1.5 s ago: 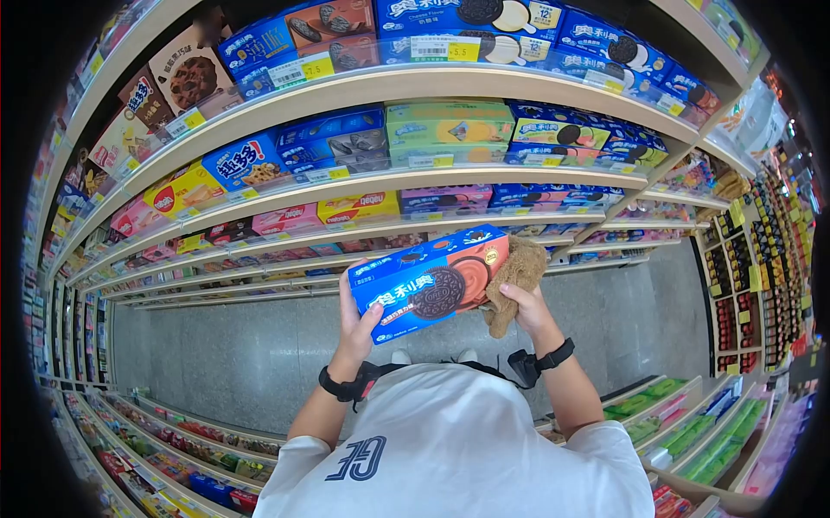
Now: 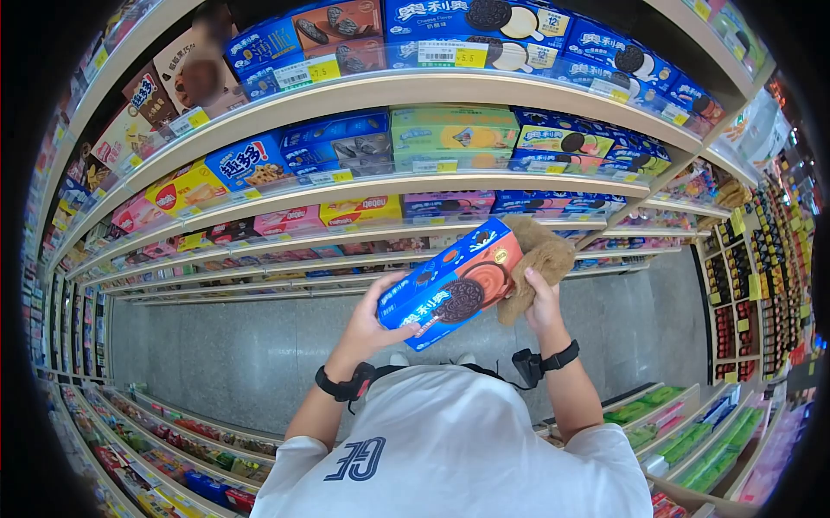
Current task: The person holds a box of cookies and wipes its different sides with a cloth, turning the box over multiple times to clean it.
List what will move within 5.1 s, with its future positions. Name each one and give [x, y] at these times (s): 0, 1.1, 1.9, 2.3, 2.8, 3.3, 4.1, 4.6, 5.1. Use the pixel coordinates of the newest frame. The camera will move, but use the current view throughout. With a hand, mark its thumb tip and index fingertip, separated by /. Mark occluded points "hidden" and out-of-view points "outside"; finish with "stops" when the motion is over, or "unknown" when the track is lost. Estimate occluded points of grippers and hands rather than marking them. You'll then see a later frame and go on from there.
blue and orange Oreo cookie box: [450, 282] [474, 258] [463, 279] stops
brown cleaning cloth: [538, 264] [516, 279] [514, 299] stops
left hand: [419, 329]/[401, 275] [440, 317]/[421, 261] [442, 324]/[422, 271] stops
right hand: [526, 269]/[529, 250] [483, 291]/[502, 254] [473, 324]/[499, 241] [474, 322]/[497, 249] [473, 325]/[500, 254] [473, 325]/[499, 258] [473, 324]/[500, 258] [474, 322]/[491, 274] [475, 317]/[495, 269]

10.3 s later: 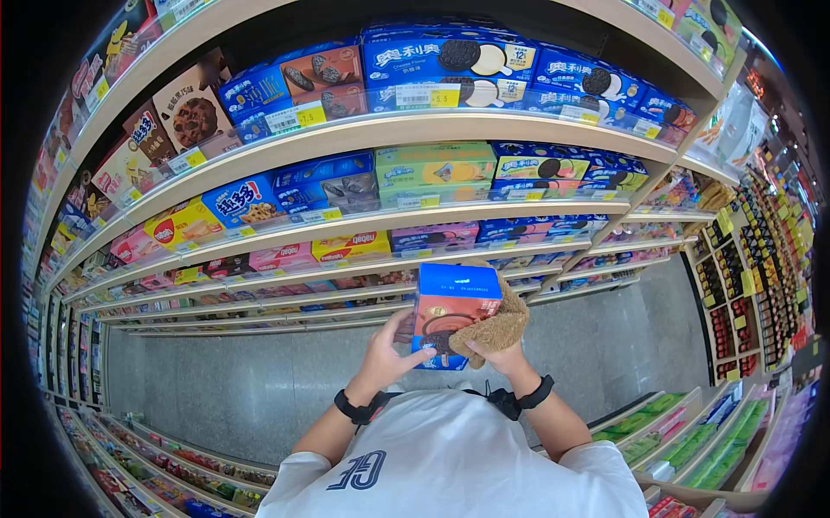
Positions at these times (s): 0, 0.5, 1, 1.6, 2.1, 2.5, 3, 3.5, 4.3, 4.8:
right hand: [463, 343]/[488, 284] [465, 341]/[483, 290] [465, 343]/[482, 296] [464, 344]/[481, 296] [464, 345]/[480, 299] [463, 344]/[485, 288] unknown

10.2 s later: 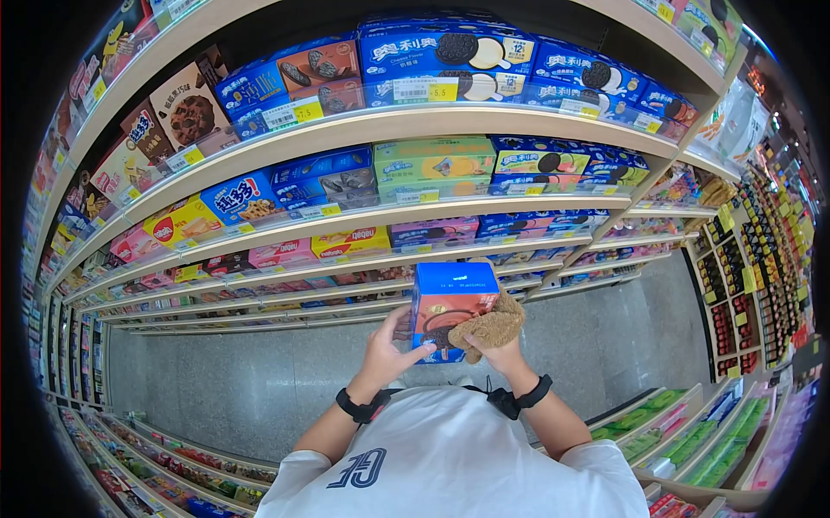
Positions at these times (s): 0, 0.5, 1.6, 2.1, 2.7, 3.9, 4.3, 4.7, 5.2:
blue and orange Oreo cookie box: [453, 310] [453, 309] [451, 307] [452, 306] [452, 307] [409, 305] [352, 318] [330, 315] [387, 304]
brown cleaning cloth: [493, 325] [493, 324] [492, 322] [492, 322] [491, 323] [456, 301] [398, 307] [371, 296] [424, 299]
left hand: [433, 347]/[413, 306] [433, 347]/[412, 305] [433, 344]/[412, 304] [433, 344]/[413, 303] [433, 346]/[412, 305] [398, 369]/[374, 306] [338, 375]/[321, 321] [319, 350]/[309, 320] [372, 342]/[360, 305]
right hand: [463, 338]/[480, 296] [463, 337]/[480, 294] [463, 334]/[480, 293] [463, 334]/[481, 291] [463, 333]/[481, 294] [434, 312]/[444, 284] [380, 314]/[387, 290] [356, 301]/[363, 281] [399, 315]/[412, 289]

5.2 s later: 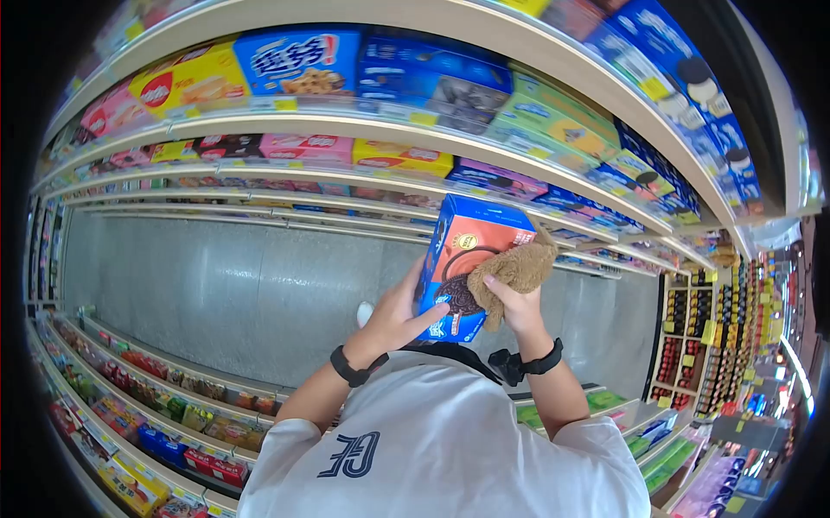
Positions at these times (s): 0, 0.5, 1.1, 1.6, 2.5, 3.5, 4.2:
blue and orange Oreo cookie box: [471, 264] [579, 288] [603, 290] [587, 296] [233, 235] [459, 286] [441, 290]
brown cleaning cloth: [515, 272] [608, 300] [612, 298] [588, 292] [304, 209] [541, 262] [523, 239]
left hand: [447, 308]/[433, 253] [577, 323]/[557, 265] [594, 336]/[578, 262] [545, 355]/[554, 265] [233, 324]/[200, 237] [412, 368]/[419, 248] [414, 383]/[406, 260]
right hand: [483, 282]/[500, 253] [588, 311]/[620, 294] [602, 309]/[621, 296] [589, 285]/[573, 272] [274, 246]/[294, 188] [517, 272]/[533, 248] [500, 247]/[514, 222]

